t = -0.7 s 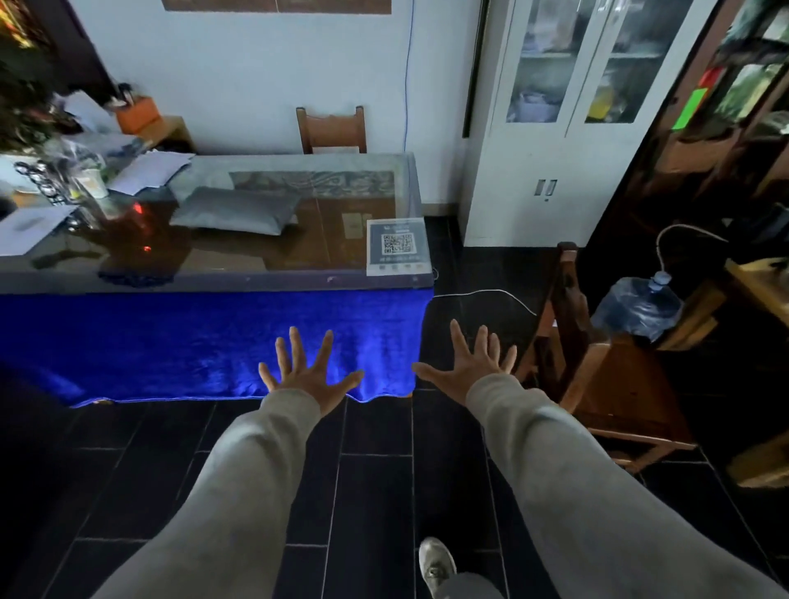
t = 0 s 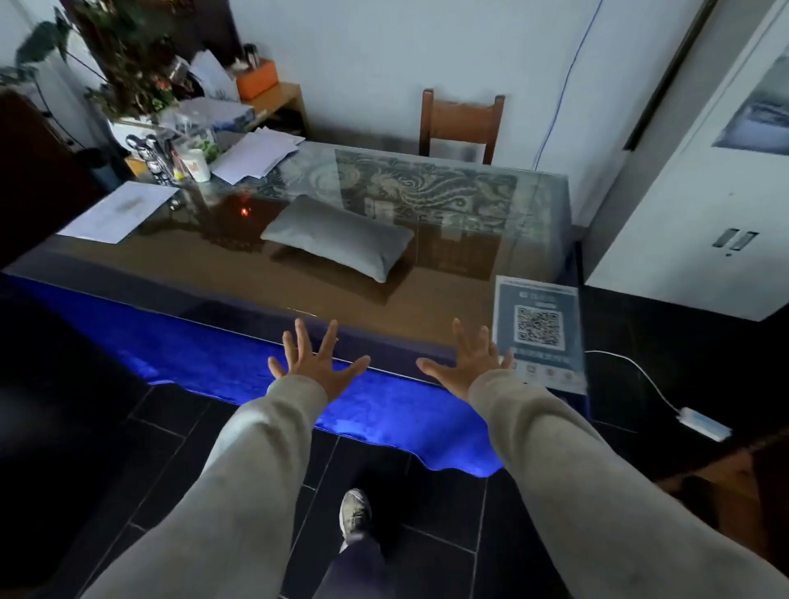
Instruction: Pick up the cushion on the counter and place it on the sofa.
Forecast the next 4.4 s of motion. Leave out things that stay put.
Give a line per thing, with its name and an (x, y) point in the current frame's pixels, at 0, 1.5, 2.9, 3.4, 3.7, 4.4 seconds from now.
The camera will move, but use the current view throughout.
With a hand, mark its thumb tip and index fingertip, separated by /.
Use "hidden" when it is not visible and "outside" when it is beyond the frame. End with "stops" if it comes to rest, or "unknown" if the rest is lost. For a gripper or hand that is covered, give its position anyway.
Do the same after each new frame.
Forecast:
gray rectangular cushion: (338, 236) (313, 201) hidden hidden hidden hidden
left hand: (368, 360)/(333, 323) (234, 189)/(252, 214) unknown
right hand: (418, 361)/(456, 320) (387, 221)/(382, 205) unknown

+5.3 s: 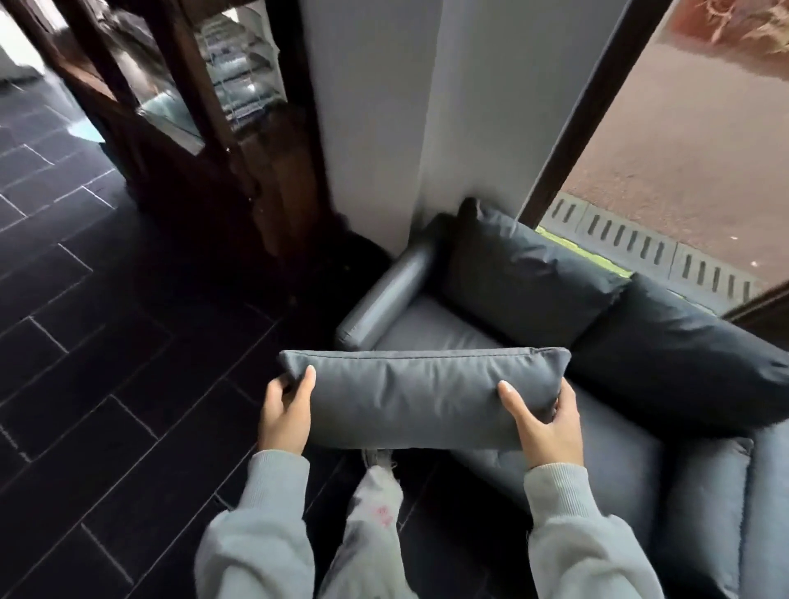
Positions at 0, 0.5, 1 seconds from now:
gray rectangular cushion: (423, 398) (407, 314) (411, 317)
left hand: (308, 368)/(303, 373) (349, 336)/(351, 354) (383, 355)/(376, 360)
right hand: (502, 387)/(540, 368) (444, 268)/(454, 273) (426, 278)/(434, 280)

